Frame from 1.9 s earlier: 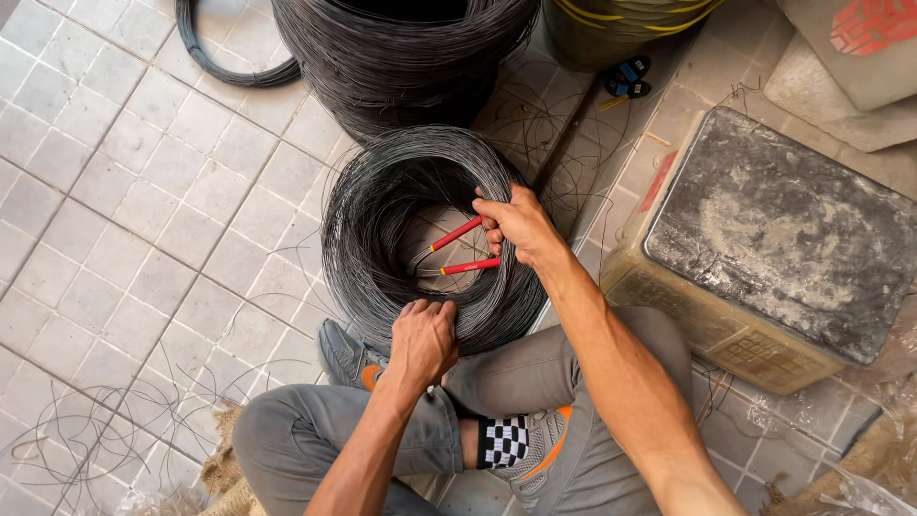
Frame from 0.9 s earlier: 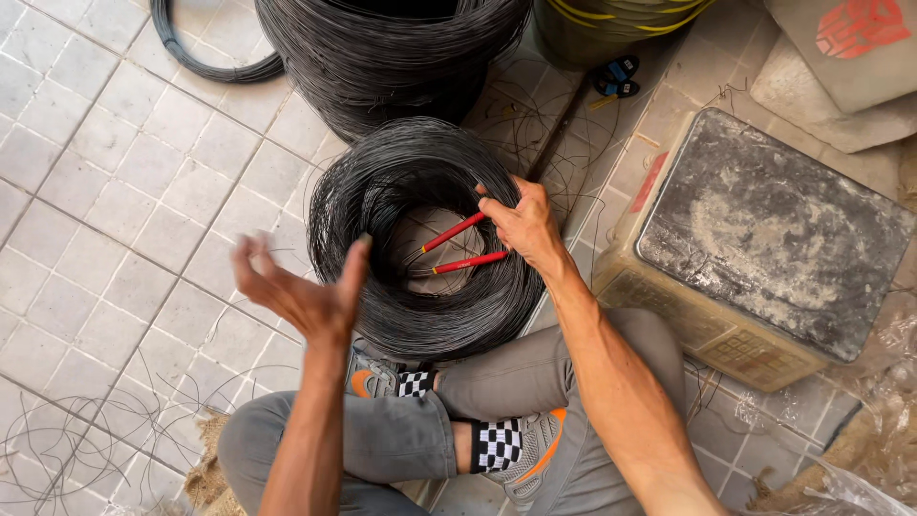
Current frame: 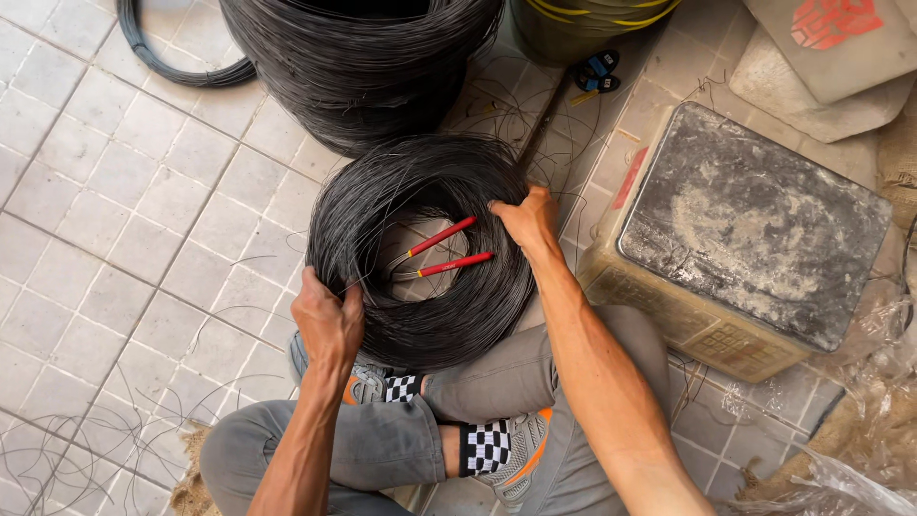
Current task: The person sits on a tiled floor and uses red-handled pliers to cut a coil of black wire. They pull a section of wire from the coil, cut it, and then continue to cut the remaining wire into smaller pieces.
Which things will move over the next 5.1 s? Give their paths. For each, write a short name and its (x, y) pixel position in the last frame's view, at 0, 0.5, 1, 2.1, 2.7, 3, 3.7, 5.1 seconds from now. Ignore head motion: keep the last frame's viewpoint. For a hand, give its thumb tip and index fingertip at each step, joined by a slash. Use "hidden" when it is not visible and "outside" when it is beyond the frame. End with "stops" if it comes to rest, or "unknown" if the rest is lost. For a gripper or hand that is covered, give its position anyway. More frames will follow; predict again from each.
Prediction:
red-handled pliers: (426, 261) (426, 261) (426, 261) (426, 261) (426, 261) (426, 261) (427, 247) (441, 242)
left hand: (345, 283)/(333, 282) (326, 267)/(311, 257) (358, 267)/(273, 236) (408, 362)/(388, 292) (400, 362)/(396, 276) (442, 372)/(401, 307) (456, 279)/(439, 269) (435, 305)/(392, 266)
right hand: (494, 203)/(506, 197) (481, 199)/(463, 164) (404, 300)/(410, 301) (396, 289)/(422, 302) (431, 364)/(428, 291) (454, 343)/(436, 301) (427, 247)/(417, 242) (455, 244)/(452, 225)

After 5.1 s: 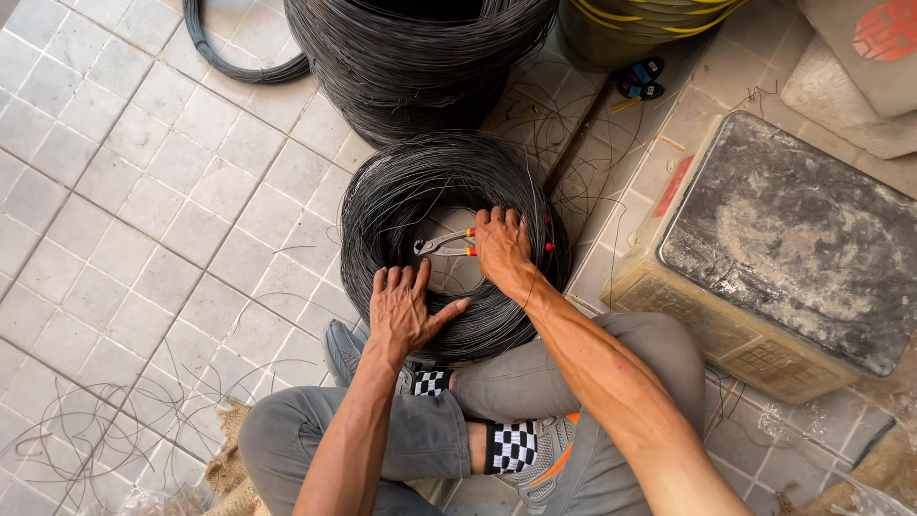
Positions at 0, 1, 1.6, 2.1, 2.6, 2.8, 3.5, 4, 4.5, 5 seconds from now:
red-handled pliers: (477, 242) (454, 249) (449, 264) (515, 246) (444, 214) (513, 169) (721, 205) stops
left hand: (467, 304)/(426, 264) (455, 293)/(425, 261) (405, 232)/(410, 207) (488, 284)/(486, 285) (481, 301)/(450, 278) (549, 285)/(504, 240) (705, 268)/(659, 212) (504, 296)/(473, 274) (548, 312)/(502, 266) (511, 295)/(501, 285)
right hand: (488, 246)/(486, 228) (463, 262)/(442, 242) (458, 266)/(419, 259) (490, 197)/(479, 216) (552, 176)/(496, 198) (464, 292)/(471, 299) (440, 296)/(452, 291) (506, 193)/(557, 162) (503, 229)/(522, 210) (483, 217)/(496, 207)

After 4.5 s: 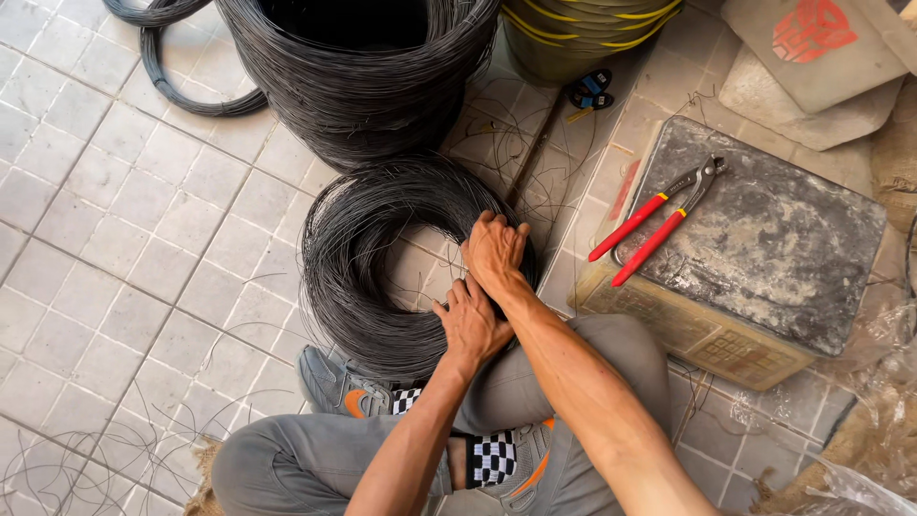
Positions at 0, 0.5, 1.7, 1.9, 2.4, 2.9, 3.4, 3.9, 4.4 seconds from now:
left hand: (519, 320)/(471, 278) (480, 306)/(469, 298) (463, 289)/(452, 295) (456, 283)/(448, 305) (467, 274)/(459, 288) (478, 306)/(459, 314) (489, 317)/(469, 319) (453, 320)/(420, 287) (329, 251)/(311, 226)
right hand: (469, 242)/(485, 223) (445, 233)/(458, 222) (483, 194)/(478, 227) (483, 248)/(498, 225) (467, 223)/(474, 219) (448, 203)/(446, 217) (462, 200)/(439, 213) (451, 228)/(439, 206) (444, 243)/(430, 220)

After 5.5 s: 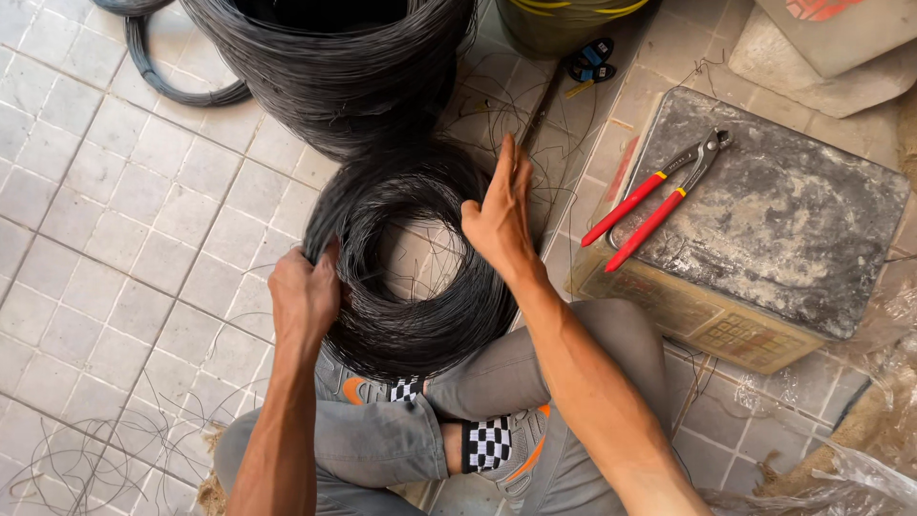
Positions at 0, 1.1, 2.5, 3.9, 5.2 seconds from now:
left hand: (329, 240)/(340, 267) (345, 234)/(329, 246) (326, 269)/(318, 287) (305, 270)/(243, 272) (377, 271)/(304, 224)
right hand: (474, 205)/(508, 136) (404, 333)/(366, 288) (446, 325)/(440, 326) (429, 349)/(415, 319) (434, 321)/(428, 295)

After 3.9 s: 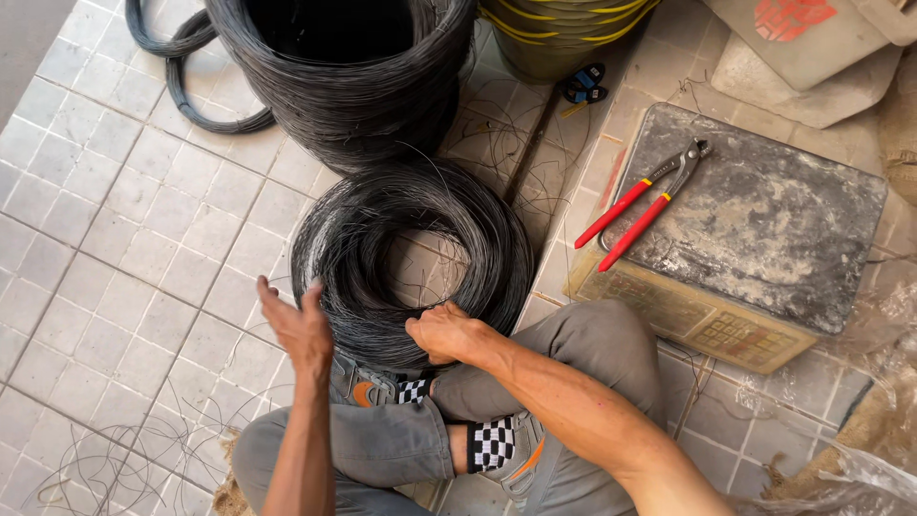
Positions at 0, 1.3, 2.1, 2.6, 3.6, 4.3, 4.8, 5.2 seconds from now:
left hand: (315, 277)/(259, 280) (382, 280)/(315, 237) (392, 300)/(321, 276) (398, 298)/(334, 268) (500, 301)/(453, 269) (496, 306)/(467, 288) (494, 311)/(463, 284) (489, 314)/(462, 295)
right hand: (432, 355)/(419, 326) (436, 326)/(430, 303) (478, 261)/(470, 214) (456, 263)/(463, 205) (508, 193)/(518, 203) (476, 211)/(488, 211) (451, 192)/(489, 177) (437, 199)/(452, 204)

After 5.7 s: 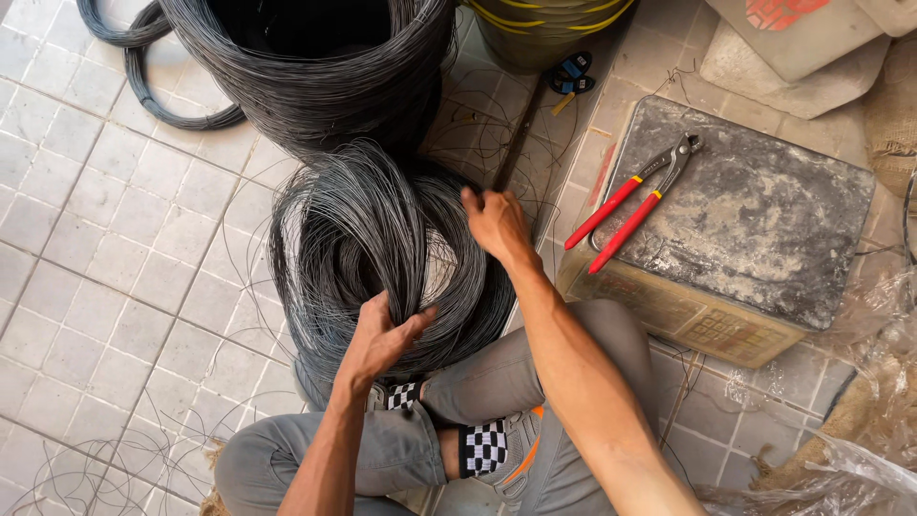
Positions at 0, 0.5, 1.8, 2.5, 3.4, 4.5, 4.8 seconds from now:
bundle of black wire strands: (352, 247) (330, 251) (316, 247) (306, 242) (294, 241) (291, 242) (265, 242)
left hand: (435, 316)/(420, 321) (407, 315)/(386, 322) (374, 302)/(332, 273) (340, 305)/(296, 269) (331, 287)/(317, 303) (339, 292)/(324, 303) (294, 289)/(285, 298)
right hand: (465, 194)/(475, 213) (456, 241)/(487, 213) (414, 281)/(392, 214) (413, 252)/(416, 250) (422, 298)/(413, 306) (409, 285)/(410, 282) (416, 280)/(419, 283)

